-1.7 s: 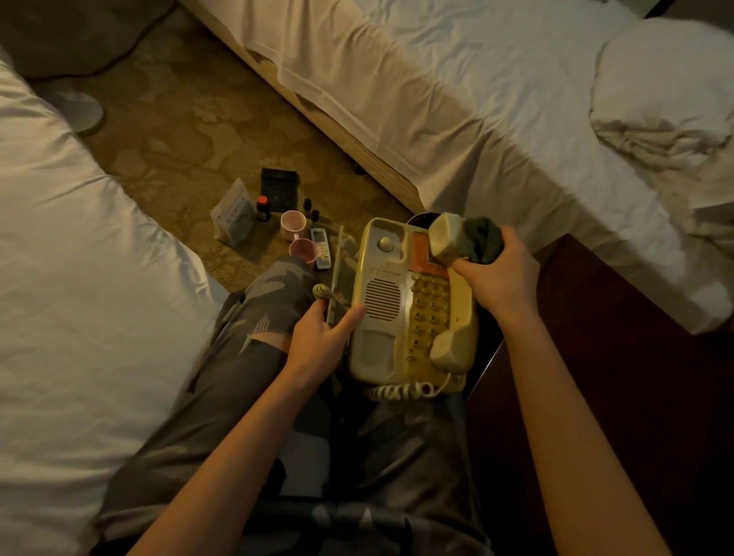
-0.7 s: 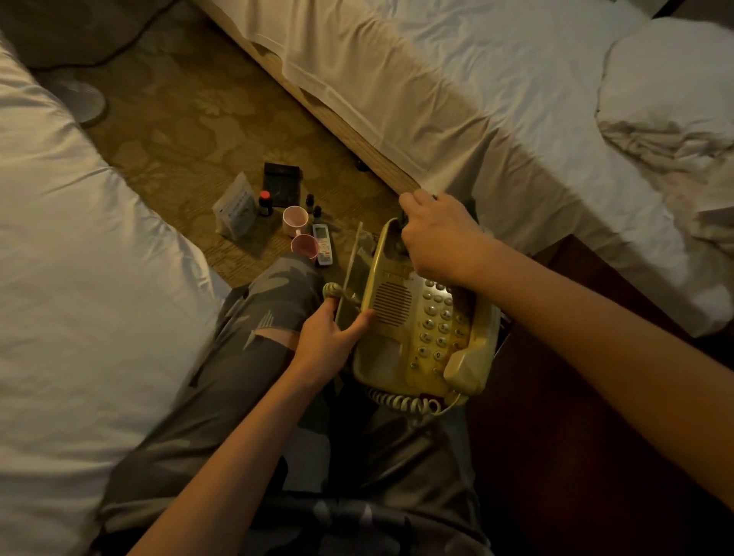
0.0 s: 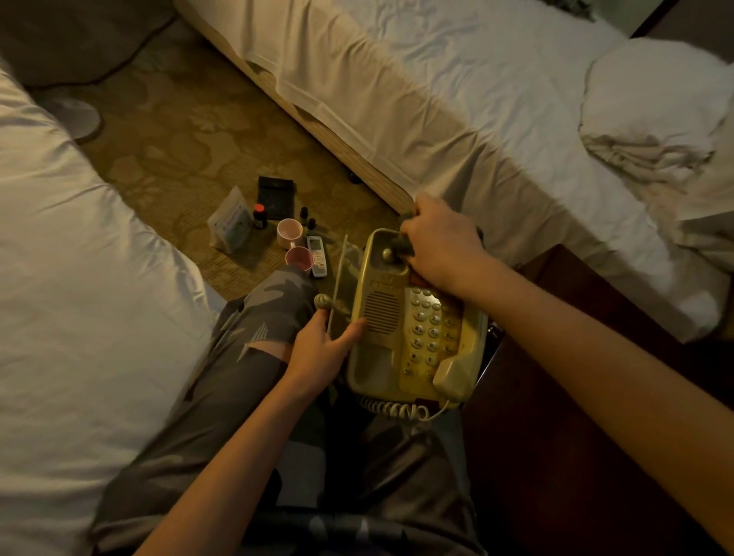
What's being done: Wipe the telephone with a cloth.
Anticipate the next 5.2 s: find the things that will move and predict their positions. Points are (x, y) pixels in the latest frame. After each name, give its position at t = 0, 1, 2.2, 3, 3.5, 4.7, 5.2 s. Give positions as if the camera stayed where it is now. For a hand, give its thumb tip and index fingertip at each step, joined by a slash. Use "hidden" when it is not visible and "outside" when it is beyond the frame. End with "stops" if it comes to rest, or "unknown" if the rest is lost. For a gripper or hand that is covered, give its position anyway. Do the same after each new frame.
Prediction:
yellow telephone handset: (471, 327) (471, 327) (471, 327) (471, 327) (471, 327) (458, 317) (420, 303)
dark green cloth: (403, 244) (388, 264) (422, 319) (372, 382) (370, 358) (478, 361) (443, 348)
left hand: (360, 316)/(351, 304) (356, 311)/(352, 311) (354, 310)/(344, 303) (355, 314)/(348, 308) (345, 310)/(347, 311) (350, 313)/(343, 298) (340, 306)/(331, 269)
right hand: (398, 250)/(402, 235) (385, 271)/(382, 258) (409, 308)/(403, 299) (356, 357)/(356, 374) (353, 406)/(353, 379) (453, 321)/(455, 316) (411, 316)/(421, 308)

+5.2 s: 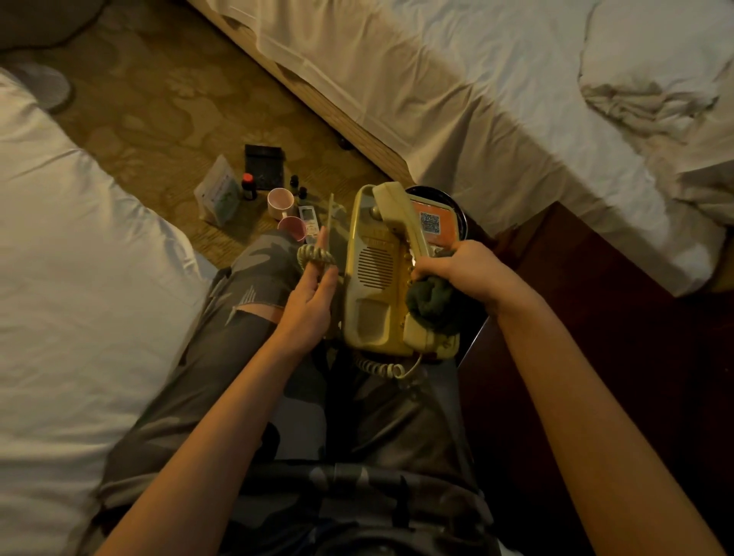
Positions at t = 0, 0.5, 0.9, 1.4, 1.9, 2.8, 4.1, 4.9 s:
yellow desk telephone: (401, 273) (399, 274) (402, 276) (405, 284) (406, 285) (404, 284) (410, 287) (410, 281)
yellow telephone handset: (415, 259) (382, 260) (378, 272) stops
dark green cloth: (439, 304) (394, 299) (389, 279) (337, 201) (340, 207) (337, 197) (333, 219) (341, 286)
left hand: (334, 267)/(323, 230) (337, 268)/(322, 231) (329, 261)/(317, 231) (344, 271)/(351, 266) (347, 275)/(348, 265) (344, 270)/(348, 264) (319, 268)/(346, 279) (300, 252)/(354, 264)
right hand: (407, 273)/(416, 266) (362, 254)/(414, 220) (364, 221)/(410, 201) (335, 191)/(333, 174) (335, 217)/(344, 192) (337, 222)/(318, 130) (331, 224)/(322, 178) (324, 303)/(328, 258)

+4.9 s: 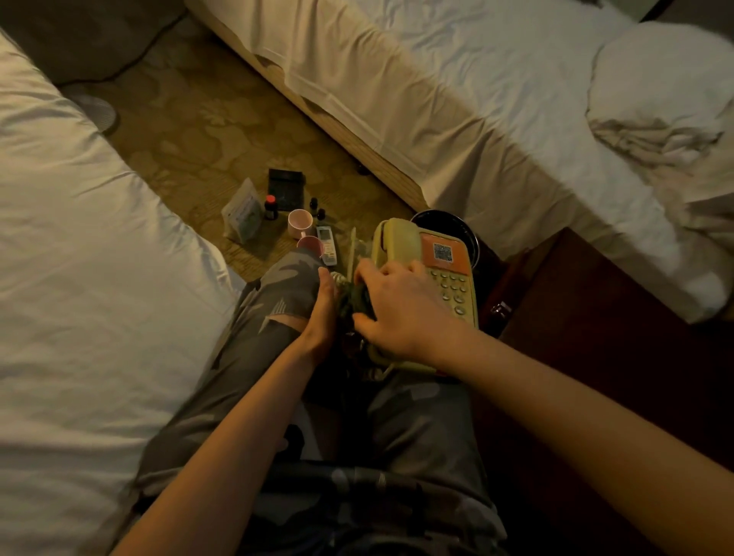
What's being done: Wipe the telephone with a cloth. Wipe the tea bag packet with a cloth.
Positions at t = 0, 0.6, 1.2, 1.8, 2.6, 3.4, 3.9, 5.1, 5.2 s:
yellow desk telephone: (427, 296) (431, 303) (434, 311) (649, 326) outside outside outside hidden hidden
yellow telephone handset: (401, 258) (401, 258) (424, 304) outside outside outside outside hidden hidden
dark green cloth: (365, 298) (358, 320) (536, 355) (625, 427) (733, 398) (666, 368) (657, 387) (351, 234) (337, 236)
left hand: (326, 267)/(375, 279) (363, 296)/(375, 297) (357, 291)/(363, 292) (529, 228)/(517, 258) (673, 235)/(665, 217) (615, 281)/(614, 268) (599, 279)/(597, 277) (267, 225)/(268, 230) (259, 226)/(260, 231)
right hand: (348, 312)/(353, 272) (344, 364)/(336, 312) (535, 293)/(513, 316) (625, 374)/(562, 343) outside (704, 348)/(685, 346) (697, 352)/(672, 372) (361, 209)/(351, 225) (350, 211)/(334, 226)

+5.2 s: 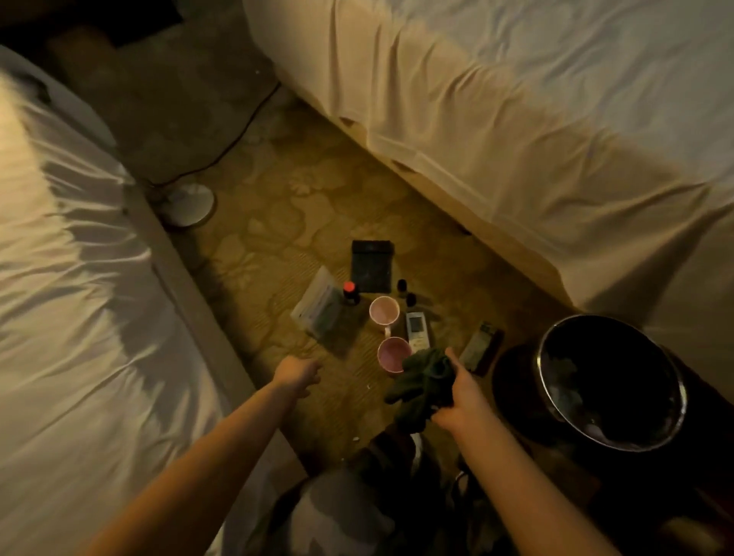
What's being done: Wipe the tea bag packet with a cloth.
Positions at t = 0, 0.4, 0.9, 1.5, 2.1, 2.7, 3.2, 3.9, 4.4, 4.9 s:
dark green cloth: (422, 386) (403, 363) (383, 364) (431, 376) hidden outside outside outside outside outside
translucent tea bag packet with green label: (319, 304) (319, 304) (318, 301) (322, 309) outside outside outside outside outside outside
left hand: (316, 364)/(319, 368) (310, 329)/(301, 331) (299, 315)/(299, 314) (273, 294)/(277, 309) (367, 550)/outside outside outside outside outside outside
right hand: (443, 349)/(419, 364) (401, 327)/(402, 346) (380, 341)/(375, 353) (435, 341)/(421, 352) unknown

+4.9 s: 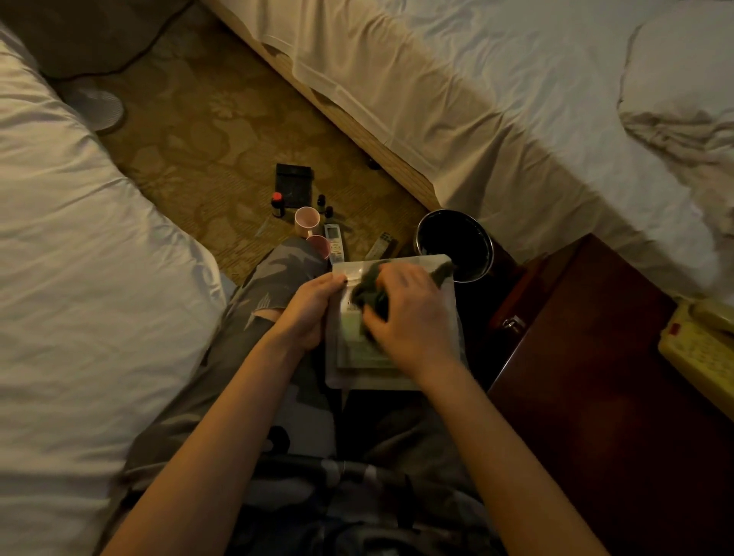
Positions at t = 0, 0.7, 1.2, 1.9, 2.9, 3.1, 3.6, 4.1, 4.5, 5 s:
dark green cloth: (374, 290) (341, 319) (420, 310) (365, 318) (374, 347) (359, 354) (333, 315) (414, 285) (467, 302) (445, 274)
translucent tea bag packet with green label: (391, 324) (394, 327) (389, 322) (392, 320) (391, 318) (389, 316) (388, 309) (389, 315) (383, 287) (363, 243)
left hand: (346, 276)/(362, 278) (349, 279)/(361, 280) (350, 279)/(364, 282) (342, 279)/(354, 280) (345, 285)/(358, 286) (341, 284)/(348, 286) (335, 275)/(348, 273) (344, 279)/(356, 273) (329, 261)/(339, 255) (308, 211)/(288, 201)
right hand: (362, 309)/(374, 281) (334, 346)/(337, 301) (416, 329)/(420, 289) (361, 326)/(359, 299) (375, 369)/(355, 346) (347, 380)/(324, 362) (347, 324)/(325, 300) (425, 291)/(407, 267) (464, 296)/(453, 275) (426, 241)/(414, 240)

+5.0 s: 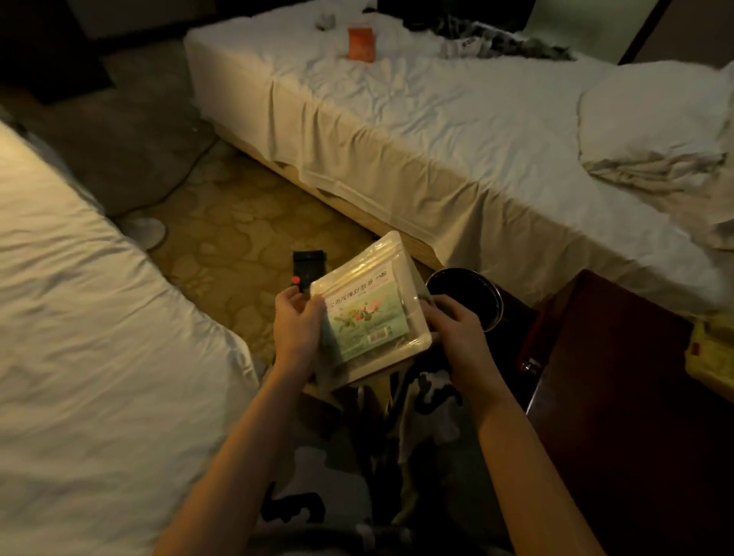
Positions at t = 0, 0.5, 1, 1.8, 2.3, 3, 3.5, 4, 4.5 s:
dark green cloth: (438, 327) (413, 367) (409, 363) (403, 356) (390, 420) (382, 387) (424, 354) (364, 347) (355, 345)
translucent tea bag packet with green label: (367, 311) (375, 377) (376, 384) (401, 384) (386, 366) (380, 373) (377, 372) (346, 381) (378, 381)
left hand: (319, 291)/(302, 286) (364, 312)/(362, 334) (354, 343)/(370, 346) (378, 342)/(397, 341) (361, 334)/(375, 336) (358, 340)/(370, 341) (352, 336)/(367, 339) (322, 326)/(341, 332) (297, 322)/(352, 332)
right hand: (416, 301)/(407, 301) (390, 358)/(391, 359) (389, 339)/(394, 363) (402, 383)/(384, 352) (391, 458)/(368, 437) (381, 396)/(361, 373) (408, 350)/(404, 334) (350, 359)/(356, 320) (350, 351)/(348, 325)

